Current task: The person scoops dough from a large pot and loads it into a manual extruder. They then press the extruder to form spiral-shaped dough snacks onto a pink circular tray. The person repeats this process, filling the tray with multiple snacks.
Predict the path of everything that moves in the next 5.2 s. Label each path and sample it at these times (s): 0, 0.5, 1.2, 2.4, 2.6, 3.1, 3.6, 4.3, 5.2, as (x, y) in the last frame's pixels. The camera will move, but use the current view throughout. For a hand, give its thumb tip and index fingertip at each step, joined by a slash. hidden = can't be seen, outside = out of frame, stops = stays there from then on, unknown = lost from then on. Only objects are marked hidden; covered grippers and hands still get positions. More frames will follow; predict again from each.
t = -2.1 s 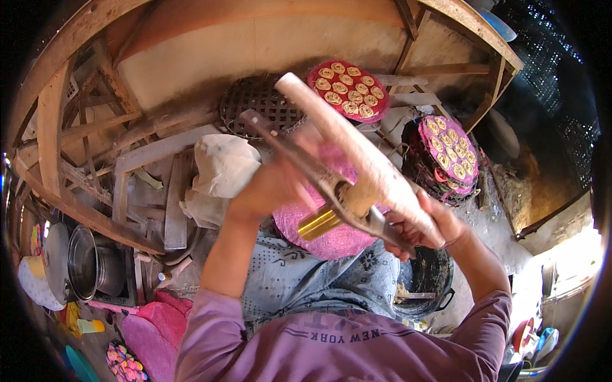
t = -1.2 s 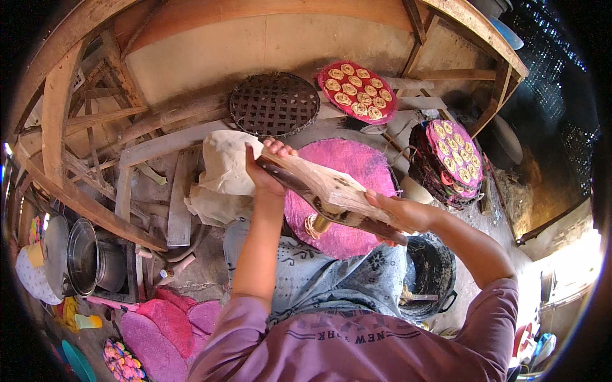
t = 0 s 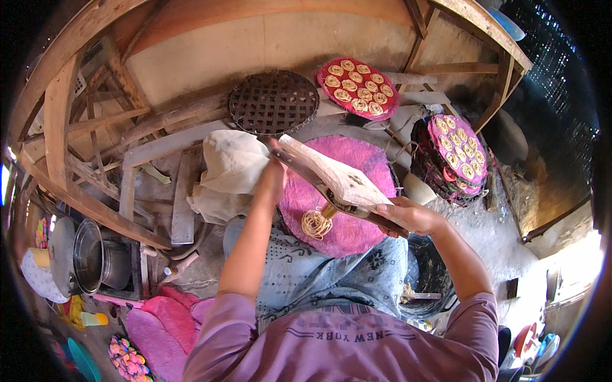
pale wooden extruder handle with plunger: (346, 181) (344, 183) (360, 178) (337, 210) (297, 258) (285, 268) (285, 271) (284, 275) (287, 276)
dark extruder handle with brass barrel: (335, 201) (332, 200) (342, 191) (313, 220) hidden hidden hidden hidden hidden
left hand: (285, 151)/(301, 151) (317, 196)/(323, 194) (304, 205)/(310, 205) (221, 157)/(268, 135) (155, 187)/(210, 168) (151, 222)/(202, 206) (146, 225)/(197, 223) (145, 229)/(191, 234) (146, 224)/(193, 236)
right hand: (379, 205)/(373, 222) (376, 210)/(367, 215) (385, 210)/(375, 212) (371, 249)/(356, 239) (335, 282)/(314, 269) (331, 212)/(319, 207) (344, 218)/(332, 211) (341, 224)/(333, 216) (345, 236)/(335, 230)

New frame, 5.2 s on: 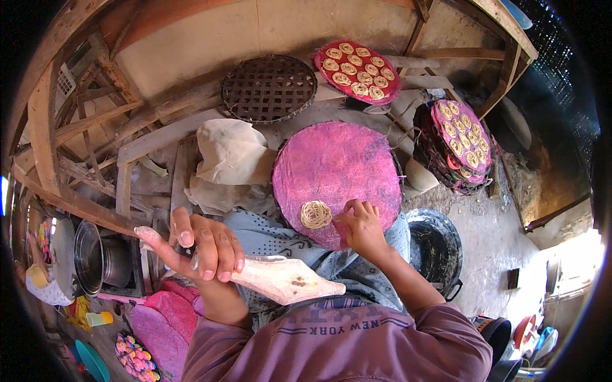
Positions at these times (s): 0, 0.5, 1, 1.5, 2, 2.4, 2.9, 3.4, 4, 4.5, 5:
pale wooden extruder handle with plunger: (285, 279) (282, 280) (281, 281) (283, 280) (284, 281) (282, 282) (283, 282) (314, 177) (297, 145) (297, 146) (304, 146)
dark extruder handle with brass barrel: hidden hidden hidden hidden hidden hidden hidden (304, 201) (293, 166) (292, 166) (298, 165)
left hand: (136, 230)/(182, 241) (134, 233)/(180, 247) (135, 234)/(181, 249) (137, 230)/(185, 248) (138, 231)/(184, 249) (135, 232)/(183, 251) (136, 229)/(183, 248) (193, 106)/(228, 118) (213, 113)/(229, 116) (208, 109)/(225, 114) (218, 103)/(237, 109)
right hand: (346, 227)/(336, 221) (344, 220)/(332, 211) (344, 218)/(333, 209) (341, 225)/(334, 221) (342, 228)/(331, 224) (342, 227)/(331, 223) (342, 222)/(333, 218) (345, 177)/(333, 209) (316, 141)/(322, 176) (318, 140)/(330, 177) (328, 144)/(337, 175)

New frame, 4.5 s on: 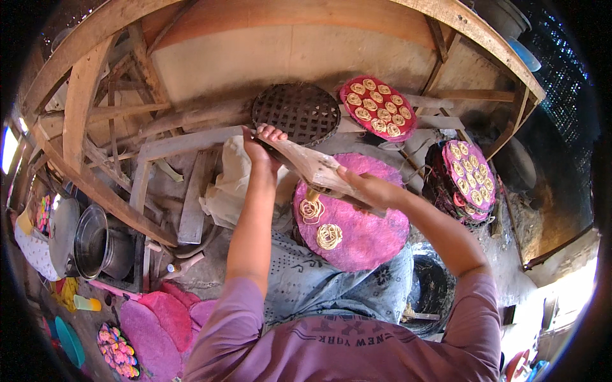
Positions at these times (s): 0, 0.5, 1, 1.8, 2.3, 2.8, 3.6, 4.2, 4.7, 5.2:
pale wooden extruder handle with plunger: (321, 171) (327, 172) (334, 166) (356, 172) (427, 191) (448, 203) (445, 207) (444, 209) (444, 210) (390, 218)
dark extruder handle with brass barrel: (315, 189) (319, 189) (324, 184) (340, 181) (406, 197) (427, 206) (425, 208) (426, 211) (424, 213) (368, 226)
left hand: (241, 125)/(257, 132) (251, 120)/(270, 129) (302, 167)/(306, 174) (302, 206)/(297, 189) (299, 227)/(298, 221) (312, 222)/(309, 219) (309, 225)/(310, 221) (305, 222)/(304, 217) (302, 211)/(297, 206) (321, 122)/(365, 114)
right hand: (342, 168)/(348, 203) (350, 173)/(354, 202) (359, 173)/(352, 199) (379, 180)/(362, 198) (441, 214)/(410, 224) (458, 226)/(424, 229) (453, 230)/(424, 233) (453, 233)/(424, 235) (454, 235)/(421, 236) (418, 233)/(392, 256)

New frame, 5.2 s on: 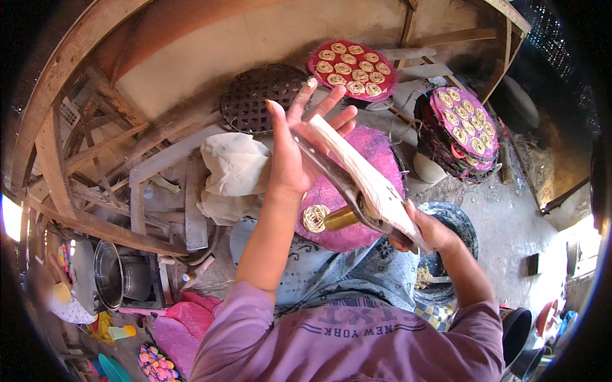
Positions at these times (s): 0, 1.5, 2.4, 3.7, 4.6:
pale wooden extruder handle with plunger: (375, 189) (372, 188) (379, 184) (396, 178) (390, 185)
dark extruder handle with brass barrel: (352, 202) (363, 208) (364, 199) (386, 198) (380, 204)
left hand: (260, 108)/(314, 83) (283, 130)/(306, 148) (349, 195)/(348, 194) (308, 124)/(342, 105) (300, 134)/(333, 120)
right hand: (409, 201)/(385, 230) (400, 190)/(402, 218) (407, 191)/(397, 212) (421, 176)/(424, 213) (415, 182)/(422, 216)

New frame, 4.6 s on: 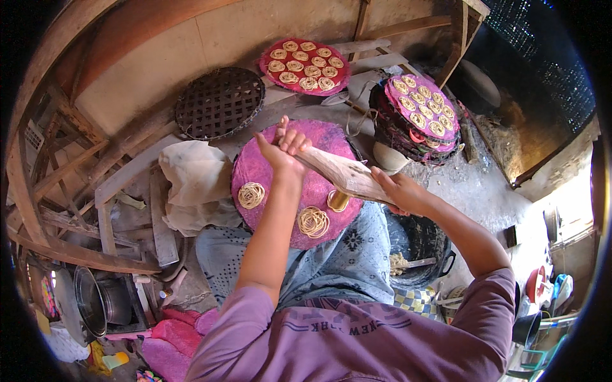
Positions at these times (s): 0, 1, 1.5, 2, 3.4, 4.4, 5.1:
pale wooden extruder handle with plunger: (348, 176) (355, 178) (328, 181) (233, 275) (355, 171) (416, 153) (414, 154)
dark extruder handle with brass barrel: (339, 197) (348, 198) hidden hidden (342, 206) (399, 171) (396, 172)
left hand: (253, 135)/(284, 117) (265, 134)/(281, 127) (218, 123)/(236, 120) (97, 226)/(136, 244) (240, 186)/(234, 175) (254, 183)/(244, 162) (230, 187)/(239, 178)
right hand: (373, 170)/(385, 204) (382, 187)/(349, 200) (360, 204)/(345, 207) (370, 173)/(370, 160) (385, 220)/(352, 232) (426, 198)/(392, 192) (424, 199)/(391, 193)

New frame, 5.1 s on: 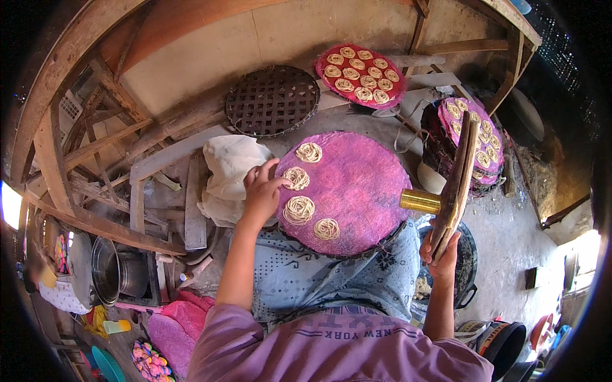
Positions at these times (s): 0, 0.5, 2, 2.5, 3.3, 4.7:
pale wooden extruder handle with plunger: (462, 188) (457, 191) (492, 283) (453, 240) (433, 244) hidden
dark extruder handle with brass barrel: (440, 201) (437, 199) (425, 266) (466, 224) (464, 160) (457, 100)
flat dough spatula: (426, 289) (426, 289) (426, 289) (426, 289) (430, 270) (465, 160)
left hand: (274, 188)/(285, 181) (262, 303)/(258, 300) (422, 271)/(427, 266) (477, 241)/(477, 219) (466, 149)/(466, 173) (469, 119)/(461, 97)
right hand: (462, 232)/(431, 220) (456, 229)/(428, 219) (506, 239)/(505, 231) (471, 261)/(456, 251) (482, 293)/(478, 280) (495, 238)/(497, 211)

